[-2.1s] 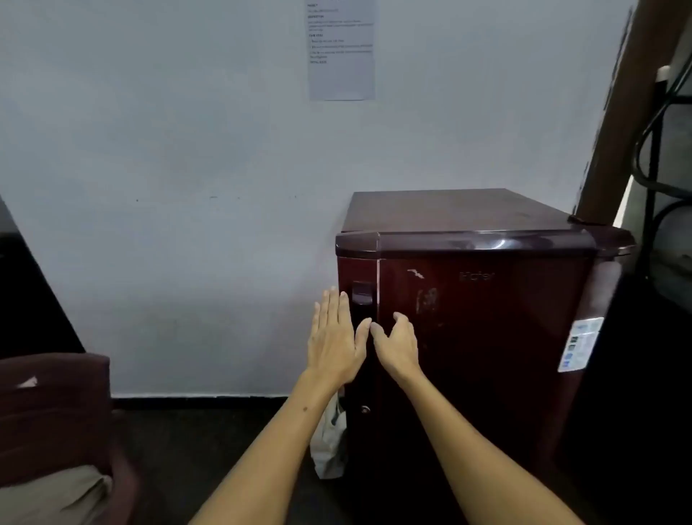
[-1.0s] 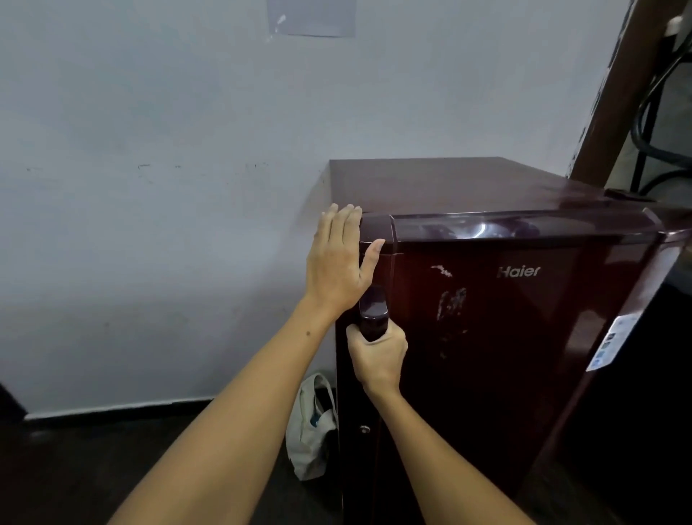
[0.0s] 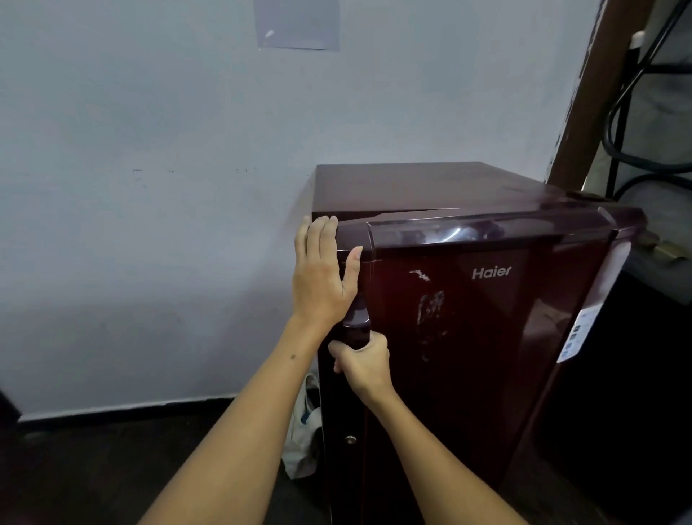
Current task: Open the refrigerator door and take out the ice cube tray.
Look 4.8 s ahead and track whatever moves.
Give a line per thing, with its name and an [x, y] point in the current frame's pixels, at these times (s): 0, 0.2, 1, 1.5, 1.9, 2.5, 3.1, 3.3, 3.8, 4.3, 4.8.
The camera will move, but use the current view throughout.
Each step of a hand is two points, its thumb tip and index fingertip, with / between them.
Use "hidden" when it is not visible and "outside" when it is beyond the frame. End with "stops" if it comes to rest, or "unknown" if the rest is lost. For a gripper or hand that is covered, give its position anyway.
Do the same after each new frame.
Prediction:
maroon refrigerator door: [460, 366] [474, 381] [645, 514] outside outside outside stops
left hand: [356, 244]/[332, 223] [365, 256]/[337, 232] [656, 469]/[610, 405] outside outside outside outside outside outside [595, 368]/[548, 336] [408, 268]/[387, 268]
right hand: [334, 349]/[338, 360] [343, 372]/[349, 381] outside outside outside outside outside outside outside outside [482, 268]/[489, 259]

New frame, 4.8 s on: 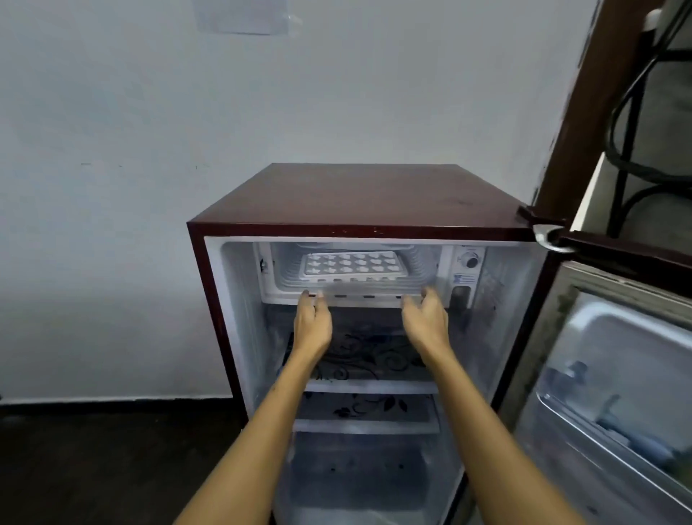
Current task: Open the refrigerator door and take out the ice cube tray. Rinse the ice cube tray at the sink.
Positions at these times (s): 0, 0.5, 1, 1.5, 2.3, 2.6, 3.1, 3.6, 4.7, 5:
white ice cube tray: [353, 264] [356, 268] [355, 273] [355, 290] outside hidden hidden hidden hidden hidden
left hand: [319, 291]/[304, 287] [304, 263]/[313, 263] [306, 253]/[307, 254] [283, 288]/[292, 284] outside outside unknown
right hand: [408, 296]/[425, 284] [402, 257]/[401, 262] [400, 267]/[399, 266] [423, 305]/[427, 294] outside unknown

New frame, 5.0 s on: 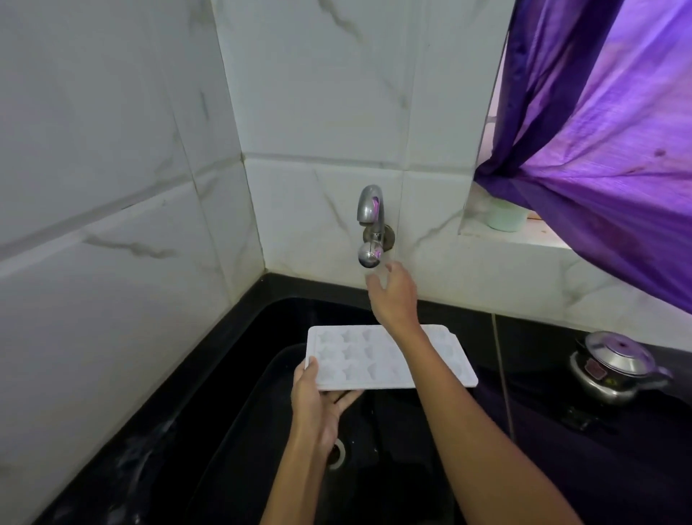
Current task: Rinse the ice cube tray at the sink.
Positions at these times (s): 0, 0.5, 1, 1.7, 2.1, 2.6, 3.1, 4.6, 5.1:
white ice cube tray: [387, 357] [396, 331] [392, 325] [404, 325] [389, 325] [381, 336] [379, 339] [380, 377] [405, 363]
left hand: [316, 358]/[326, 350] [326, 332]/[340, 325] [324, 322]/[338, 317] [328, 328]/[350, 329] [316, 326]/[338, 327] [306, 327]/[330, 330] [322, 338]/[340, 338] [312, 365]/[328, 368] [341, 343]/[349, 349]
right hand: [370, 272]/[382, 260] [360, 250]/[365, 253] [346, 280]/[379, 261] [339, 324]/[354, 296] [362, 318]/[392, 295] [350, 330]/[381, 301] [388, 355]/[385, 347] [408, 337]/[440, 355] [455, 356]/[464, 351]

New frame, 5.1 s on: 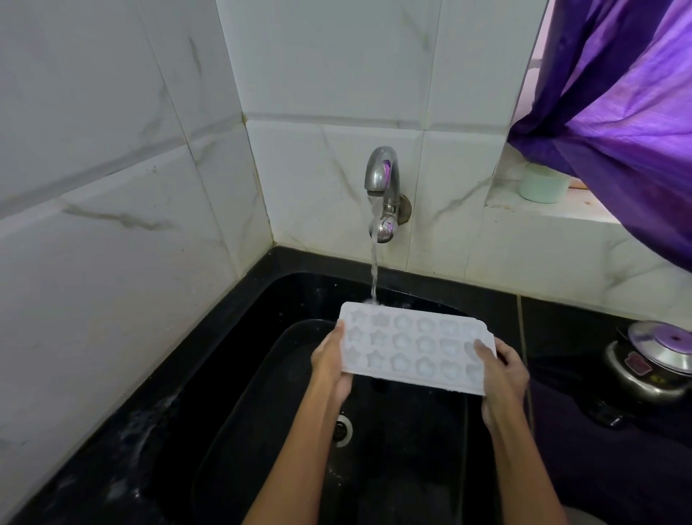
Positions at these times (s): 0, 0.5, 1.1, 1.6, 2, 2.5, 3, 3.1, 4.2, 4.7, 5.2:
white ice cube tray: [416, 347] [440, 343] [417, 327] [379, 334] [348, 335] [308, 332] [306, 313] [316, 309] [370, 302] [349, 308] [348, 327]
left hand: [347, 324]/[357, 330] [374, 317]/[383, 319] [351, 307]/[358, 313] [313, 321]/[317, 323] [278, 330]/[285, 330] [238, 335]/[246, 332] [233, 320]/[252, 317] [239, 315]/[262, 311] [298, 297]/[319, 297] [276, 304]/[297, 303] [262, 322]/[287, 321]
right hand: [473, 343]/[483, 337] [514, 361]/[518, 349] [489, 339]/[492, 324] [455, 336]/[454, 320] [423, 328]/[422, 312] [384, 314]/[382, 298] [379, 290]/[377, 279] [388, 289]/[388, 277] [378, 211]/[384, 231] [373, 219]/[377, 229] [395, 237]/[393, 247]

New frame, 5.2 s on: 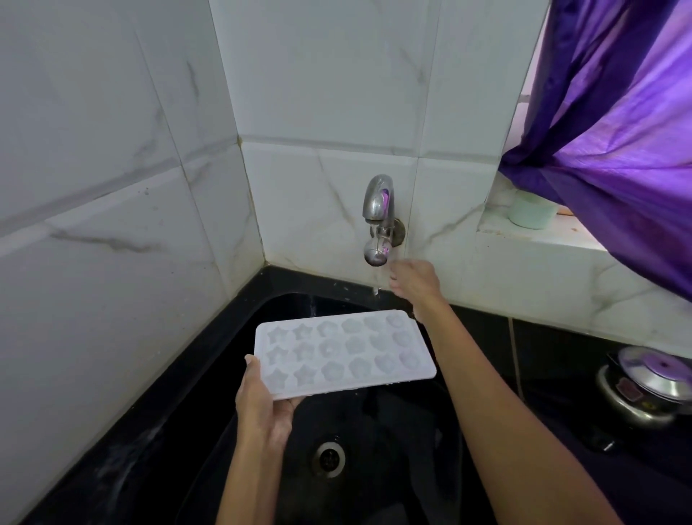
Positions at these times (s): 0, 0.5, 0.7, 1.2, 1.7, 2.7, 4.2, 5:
white ice cube tray: [343, 353] [339, 400] [342, 408] [346, 426] [354, 437] [356, 434] [362, 444] [365, 443]
left hand: [255, 349]/[280, 347] [240, 404]/[271, 392] [240, 415]/[278, 401] [244, 427]/[282, 424] [253, 430]/[285, 433] [255, 425]/[289, 428] [259, 433]/[293, 436] [261, 433]/[298, 435]
right hand: [390, 261]/[388, 270] [427, 353]/[400, 365] [437, 367]/[421, 388] [466, 394]/[440, 363] [444, 415]/[410, 388] [431, 423]/[409, 396] [422, 421]/[402, 416] [426, 418]/[404, 407]

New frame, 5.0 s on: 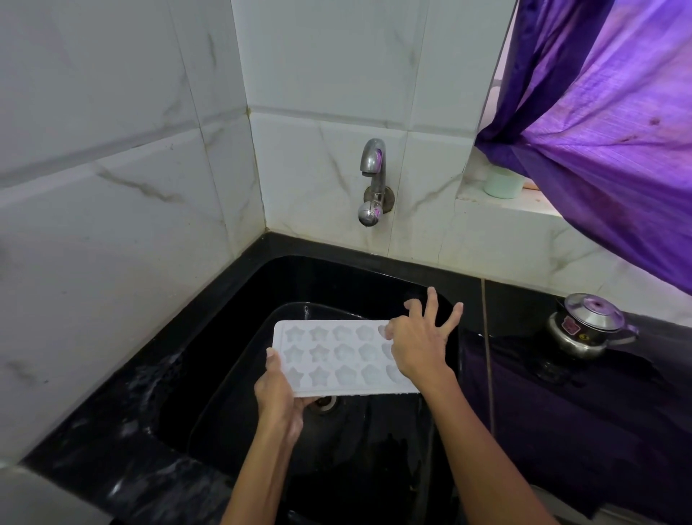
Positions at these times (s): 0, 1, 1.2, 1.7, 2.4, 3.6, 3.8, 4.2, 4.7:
white ice cube tray: [357, 356] [361, 355] [360, 360] [363, 359] [365, 362] [367, 360] [365, 363] [367, 361] [370, 367]
left hand: [272, 346]/[302, 350] [279, 346]/[308, 351] [278, 349]/[309, 354] [279, 351]/[309, 356] [282, 352]/[312, 359] stops
right hand: [406, 342]/[389, 336] [392, 341]/[363, 328] [392, 346]/[363, 335] [388, 347]/[364, 332] [388, 343]/[367, 328] [377, 348]/[346, 331] [381, 351]/[345, 339] [355, 347]/[325, 329] [349, 347]/[327, 339]

